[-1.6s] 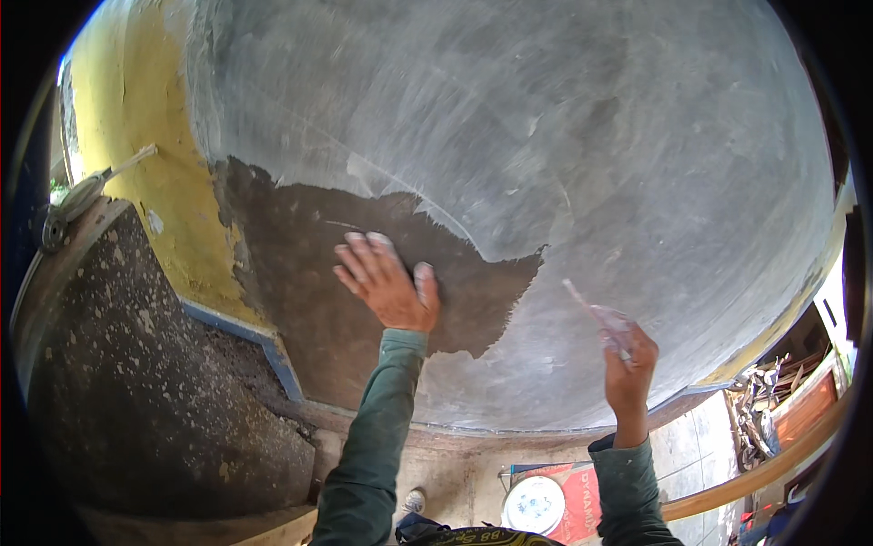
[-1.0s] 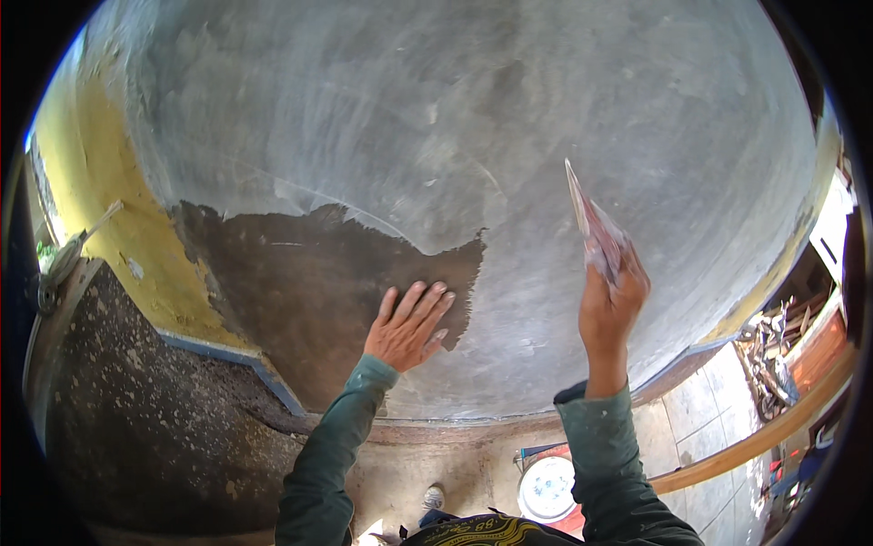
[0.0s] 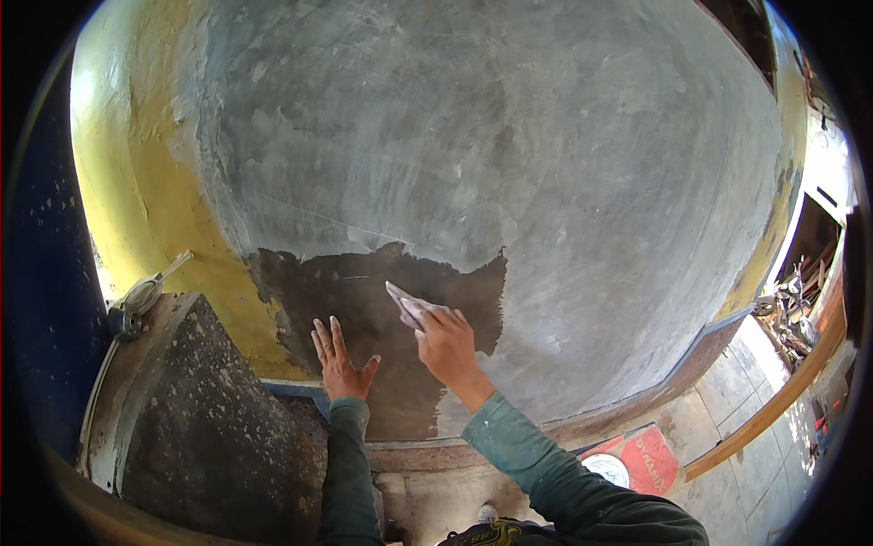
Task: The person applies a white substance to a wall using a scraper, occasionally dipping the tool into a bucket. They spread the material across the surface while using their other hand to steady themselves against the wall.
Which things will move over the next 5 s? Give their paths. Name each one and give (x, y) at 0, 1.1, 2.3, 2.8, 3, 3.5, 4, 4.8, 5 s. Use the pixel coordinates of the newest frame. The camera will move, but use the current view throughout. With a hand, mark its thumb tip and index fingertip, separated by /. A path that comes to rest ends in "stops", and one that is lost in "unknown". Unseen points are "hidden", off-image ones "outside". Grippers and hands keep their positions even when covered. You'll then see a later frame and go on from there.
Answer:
red plastic scraper: (411, 306) (372, 233) (280, 179) (392, 257) (451, 267) (485, 332) (535, 339) (418, 303) (518, 346)
right hand: (431, 320)/(427, 294) (388, 263)/(380, 226) (292, 205)/(279, 178) (401, 283)/(381, 260) (460, 296)/(441, 275) (487, 354)/(475, 335) (522, 345)/(533, 331) (418, 324)/(424, 297) (506, 349)/(513, 338)

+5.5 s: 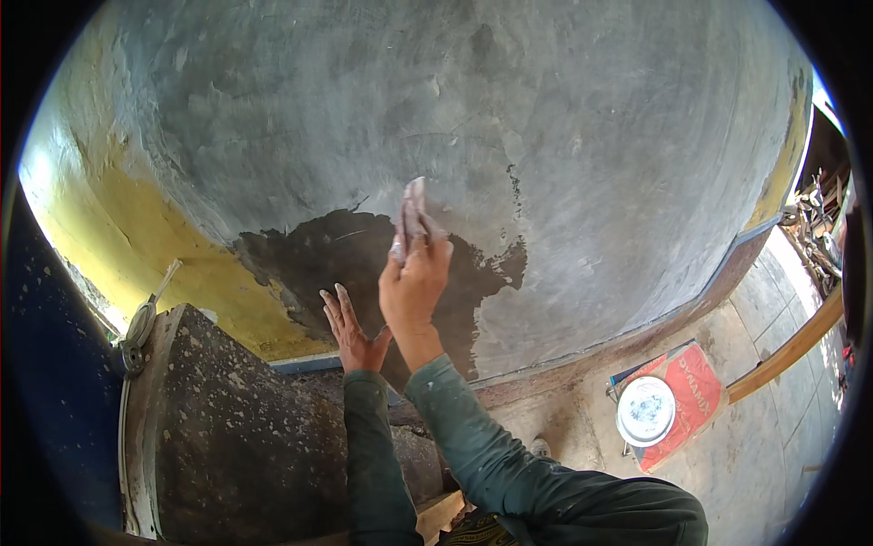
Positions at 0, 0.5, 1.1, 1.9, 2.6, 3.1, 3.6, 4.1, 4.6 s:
red plastic scraper: (413, 218) (380, 246) (409, 266) (445, 168) (438, 225) (505, 258) (539, 253) (550, 235) (332, 234)
right hand: (397, 245)/(410, 206) (384, 268)/(388, 240) (418, 291)/(424, 254) (428, 204)/(445, 160) (432, 259)/(438, 218) (493, 269)/(503, 245) (526, 265)/(533, 249) (540, 241)/(551, 229) (362, 248)/(347, 214)

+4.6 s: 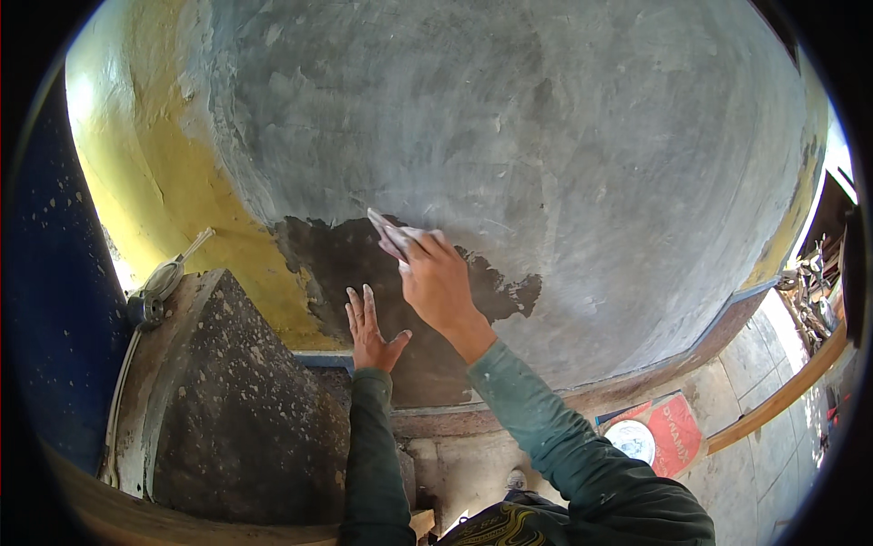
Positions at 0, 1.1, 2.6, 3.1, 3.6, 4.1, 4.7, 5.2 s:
red plastic scraper: (390, 235) (502, 250) (503, 286) (536, 288) (548, 326) (545, 313) (545, 216) (562, 304)
right hand: (415, 253)/(408, 220) (509, 279)/(495, 248) (497, 304)/(506, 290) (523, 312)/(539, 287) (538, 334)/(549, 318) (526, 318)/(540, 296) (531, 248)/(548, 213) (540, 311)/(554, 292)

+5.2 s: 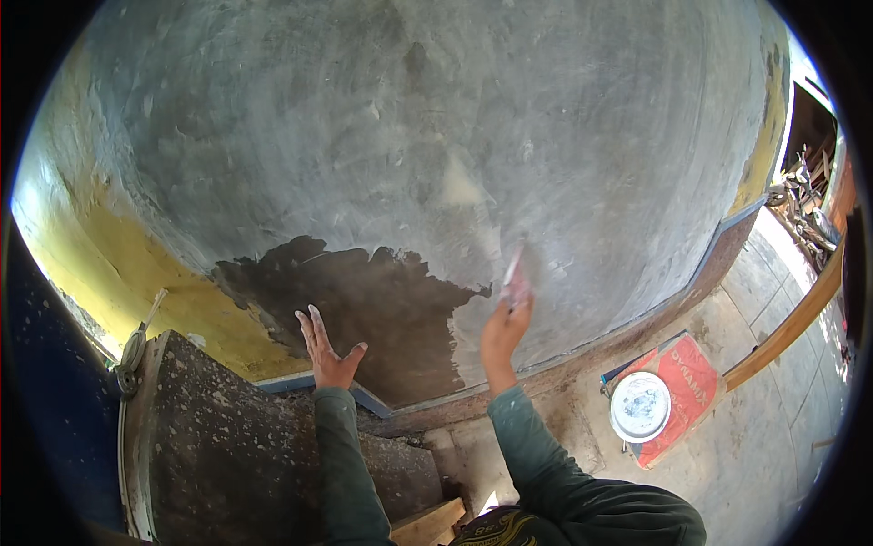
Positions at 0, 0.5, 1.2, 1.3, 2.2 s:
red plastic scraper: (516, 280) (350, 223) (480, 302) (475, 319) (490, 383)
right hand: (492, 293)/(504, 269) (374, 248)/(364, 218) (489, 317)/(471, 300) (491, 330)/(478, 314) (489, 392)/(489, 375)

